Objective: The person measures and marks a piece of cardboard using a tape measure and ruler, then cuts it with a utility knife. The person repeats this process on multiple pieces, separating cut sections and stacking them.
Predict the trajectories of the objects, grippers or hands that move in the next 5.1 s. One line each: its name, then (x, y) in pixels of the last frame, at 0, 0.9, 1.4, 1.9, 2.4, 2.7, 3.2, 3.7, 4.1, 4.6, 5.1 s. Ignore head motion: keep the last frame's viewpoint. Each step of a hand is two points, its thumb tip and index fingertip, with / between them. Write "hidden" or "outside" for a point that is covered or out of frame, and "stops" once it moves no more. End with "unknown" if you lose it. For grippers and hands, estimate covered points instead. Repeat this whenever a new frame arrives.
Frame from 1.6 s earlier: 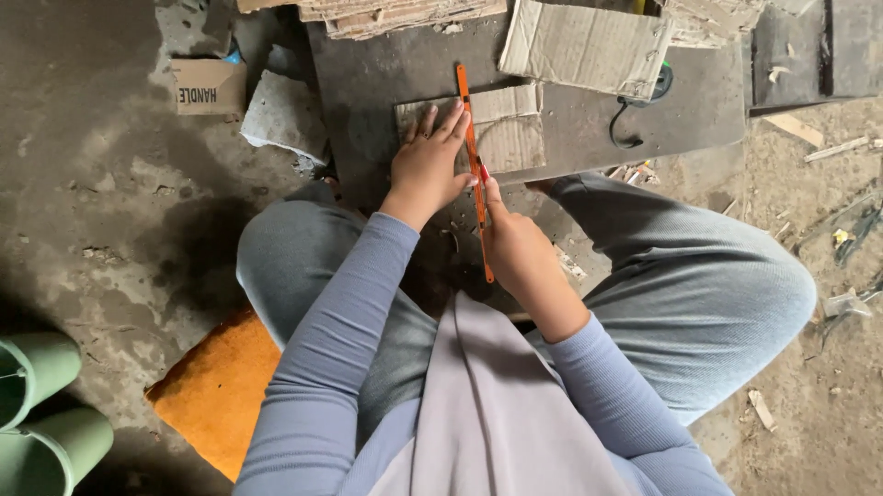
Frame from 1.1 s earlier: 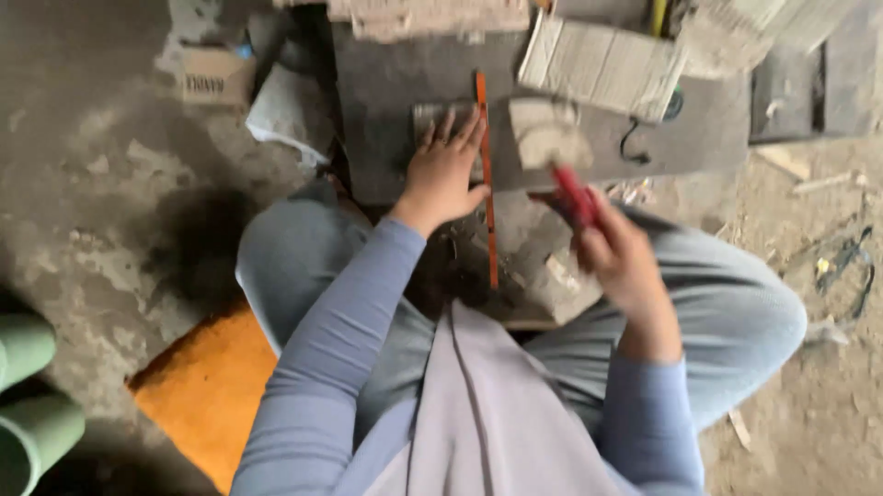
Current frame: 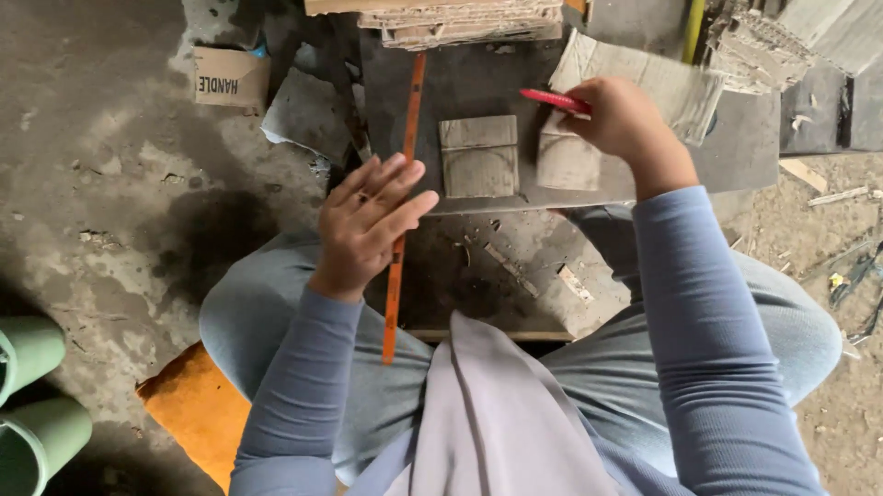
orange hacksaw blade used as ruler: (403, 207) (447, 208) (538, 189) (556, 170) (551, 170) (520, 181) (518, 184) (515, 190) (515, 190) (514, 187) (510, 180)
red utility knife: (556, 101) (571, 57) (710, 27) outside (668, 110) (593, 155) (583, 205) (543, 162) (532, 155) (525, 150) (520, 147)
small square cardboard piece: (479, 157) (527, 104) hidden hidden hidden hidden hidden hidden hidden hidden hidden
small square cardboard piece: (570, 153) (560, 111) hidden hidden hidden hidden hidden hidden hidden hidden hidden
rectangular pale cardboard strip: (646, 80) (646, 80) (646, 80) (646, 80) (634, 99) (546, 161) (513, 156) stops
left hand: (425, 208)/(436, 192) (469, 214)/(488, 183) (556, 191)/(581, 170) (573, 157)/(596, 149) (566, 174)/(590, 155) (531, 188)/(549, 176) (523, 206)/(538, 189) (514, 219)/(529, 190) (517, 224)/(522, 201) (522, 220)/(514, 203) (504, 220)/(513, 172)
right hand: (563, 125)/(569, 117) (587, 93)/(587, 80) unknown

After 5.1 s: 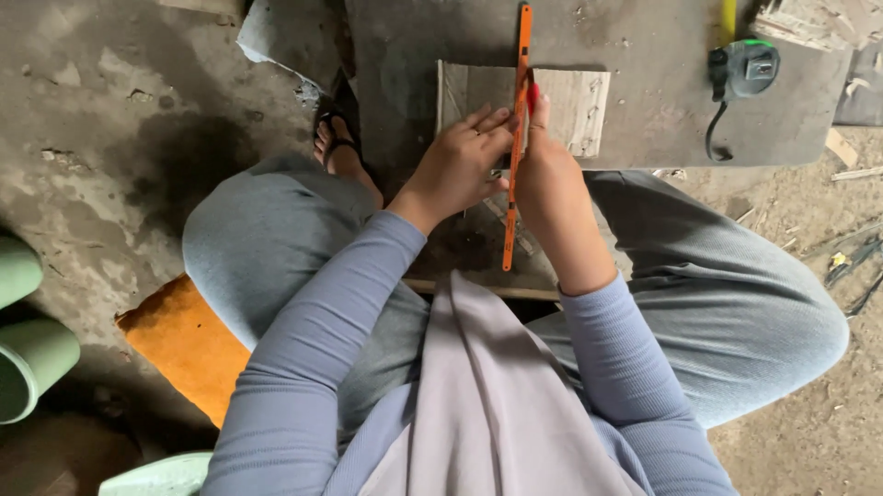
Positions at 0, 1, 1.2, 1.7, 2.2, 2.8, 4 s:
orange hacksaw blade used as ruler: (517, 138) (517, 143) (516, 147) (521, 151) (508, 139) (498, 122) (497, 122)
red utility knife: (533, 99) (527, 171) (527, 185) (591, 150) (584, 99) (531, 90) (530, 138)
left hand: (506, 184)/(521, 129) (505, 177)/(515, 143) (503, 179)/(516, 144) (513, 181)/(522, 145) (500, 156)/(514, 136) (488, 136)/(498, 112) (499, 133)/(508, 95)
right hand: (523, 173)/(544, 93) (520, 238)/(539, 177) (521, 252)/(539, 191) (586, 209)/(604, 143) (572, 141)/(594, 84) (542, 150)/(542, 93) (544, 201)/(535, 143)

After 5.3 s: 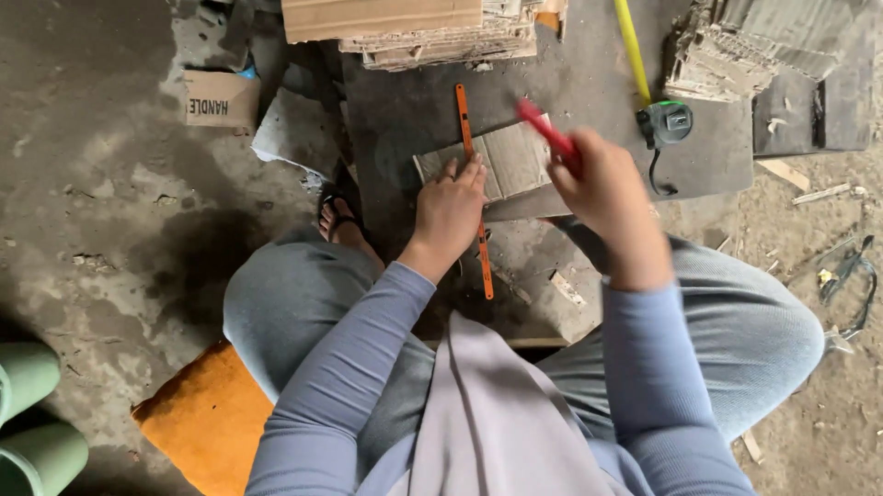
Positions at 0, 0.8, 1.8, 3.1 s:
red utility knife: (550, 135) (504, 117) (492, 155) (536, 131)
left hand: (484, 202)/(482, 172) (474, 196)/(477, 180) (475, 191)/(479, 181) (455, 238)/(506, 214)
right hand: (550, 171)/(555, 168) (524, 144)/(519, 122) (505, 203)/(497, 155) (541, 177)/(551, 141)

